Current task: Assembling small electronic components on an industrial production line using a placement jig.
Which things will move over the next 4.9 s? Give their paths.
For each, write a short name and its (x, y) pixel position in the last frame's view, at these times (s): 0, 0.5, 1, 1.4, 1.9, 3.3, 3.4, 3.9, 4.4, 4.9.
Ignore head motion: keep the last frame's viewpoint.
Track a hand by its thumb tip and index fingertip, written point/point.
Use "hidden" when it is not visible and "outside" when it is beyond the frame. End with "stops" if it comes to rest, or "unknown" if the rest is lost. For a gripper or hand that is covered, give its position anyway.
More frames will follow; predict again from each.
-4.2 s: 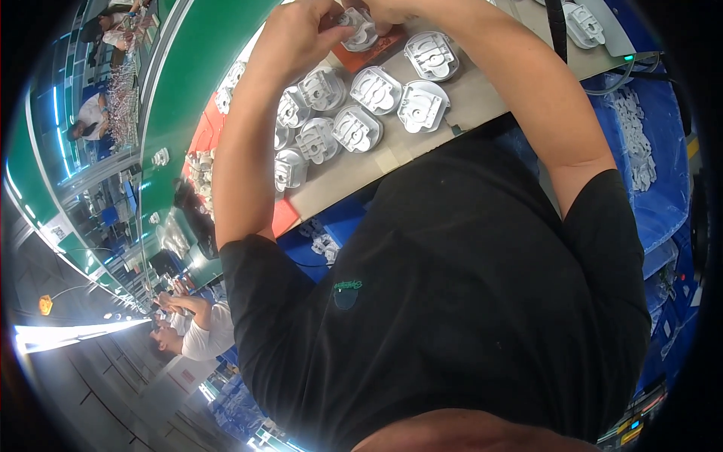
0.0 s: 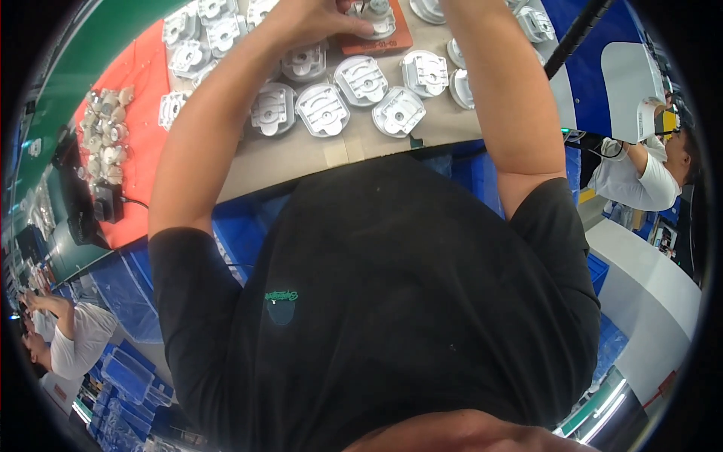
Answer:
white plastic housing: (377, 25) (379, 24) outside outside (115, 19) stops
small round wired motor: (377, 8) (363, 11) outside outside hidden hidden hidden hidden hidden hidden
white plastic housing: hidden hidden outside outside hidden (372, 12) (371, 16) (381, 20) (377, 17) (370, 19)
small round wired motor: hidden hidden hidden hidden hidden (153, 125) (152, 123) (162, 123) (155, 110) (152, 103)
left hand: (363, 27)/(345, 13) (353, 33)/(344, 6) outside outside outside (139, 130)/(143, 103) (142, 132)/(144, 107) (160, 133)/(163, 109) (156, 108)/(148, 102) (157, 103)/(146, 94)

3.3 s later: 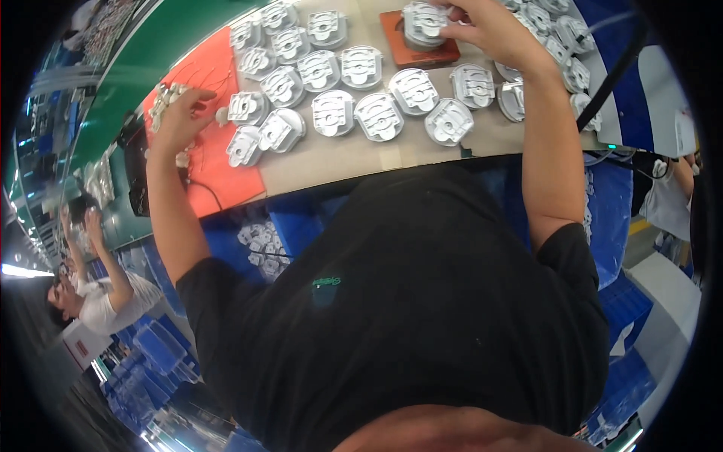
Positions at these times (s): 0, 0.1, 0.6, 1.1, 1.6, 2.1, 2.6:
white plastic housing: (425, 25) (425, 28) (434, 32) (431, 29) (425, 31) (412, 30) (403, 26)
small round wired motor: (221, 115) (221, 114) (231, 114) (225, 102) (222, 96) (155, 48) (395, 1)
left hand: (208, 118)/(213, 95) (211, 120)/(214, 98) (229, 123)/(232, 102) (225, 100)/(218, 95) (227, 96)/(216, 87) (151, 51)/(149, 41) outside
right hand: (449, 29)/(437, 0) (447, 32)/(435, 6) (451, 36)/(430, 12) (452, 33)/(429, 8) (450, 33)/(429, 8) (438, 35)/(423, 10) (433, 31)/(421, 7)

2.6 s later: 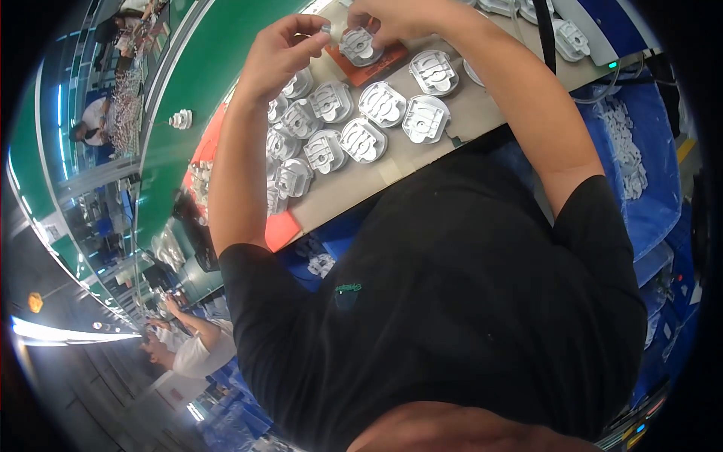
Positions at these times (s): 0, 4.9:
white plastic housing: (359, 46) (377, 47)
small round wired motor: (332, 33) (368, 36)
left hand: (323, 36)/(325, 28) (375, 56)/(352, 41)

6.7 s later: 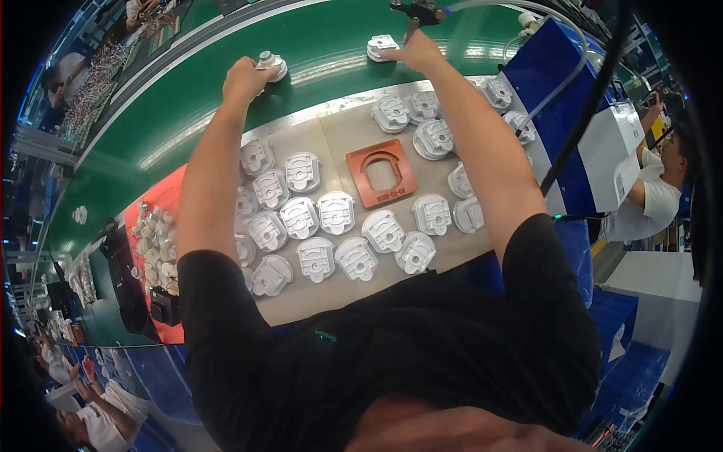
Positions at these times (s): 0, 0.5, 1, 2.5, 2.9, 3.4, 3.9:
white plastic housing: (272, 69) (208, 150) stops
small round wired motor: (267, 58) (199, 143) stops
white plastic housing: (382, 49) (360, 48) (404, 31) (383, 174) (387, 178) (387, 178) (384, 173)
small round wired motor: hidden hidden (159, 218) (167, 122) (249, 120) (312, 131) (364, 158)
left hand: (276, 70)/(252, 65) (204, 144)/(186, 132) (155, 218)/(149, 215) (155, 139)/(164, 104) (236, 139)/(248, 93) (298, 128)/(309, 101) (364, 167)/(369, 147)
right hand: (381, 55)/(409, 38) (358, 56)/(377, 37) (408, 37)/(424, 27) (402, 155)/(390, 136) (408, 149)/(398, 134) (411, 156)/(400, 137) (394, 166)/(391, 149)

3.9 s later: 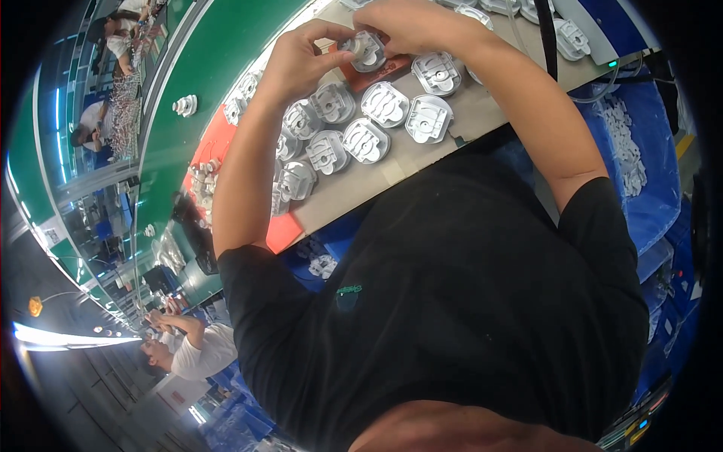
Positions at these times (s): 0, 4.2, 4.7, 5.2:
white plastic housing: (366, 52) (383, 49) stops
small round wired motor: (349, 47) (382, 33) (380, 32) (377, 38)
black air-fed power screwdriver: hidden hidden (313, 46) outside
left hand: (351, 55)/(351, 35) (379, 60)/(354, 47) (380, 59)/(359, 43) (375, 64)/(357, 42)

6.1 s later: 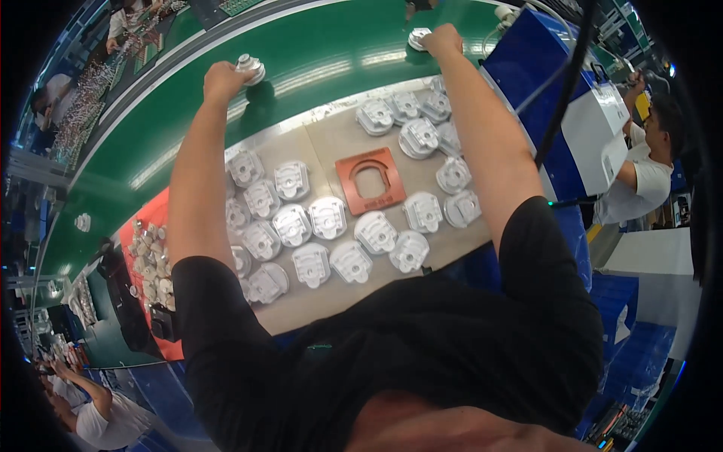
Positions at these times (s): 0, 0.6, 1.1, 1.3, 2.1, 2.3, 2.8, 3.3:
white plastic housing: (252, 72) hidden hidden hidden (200, 141) stops
small round wired motor: (245, 61) hidden hidden hidden (188, 134) stops
white plastic housing: (420, 40) (426, 39) (425, 41) (412, 78) (363, 167) (365, 170) (360, 169) (362, 175)
small round wired motor: hidden hidden (172, 223) (165, 222) (142, 116) (210, 112) (329, 146) (361, 166)
left hand: (253, 75)/(235, 74) (207, 91)/(187, 84) (167, 218)/(154, 220) (171, 220)/(158, 227) (117, 138)/(137, 115) (178, 126)/(203, 109) (329, 151)/(329, 132) (353, 169)/(373, 159)
right hand: (419, 38)/(435, 35) (436, 36)/(447, 21) (425, 45)/(441, 34) (417, 84)/(428, 64) (387, 170)/(372, 148) stops

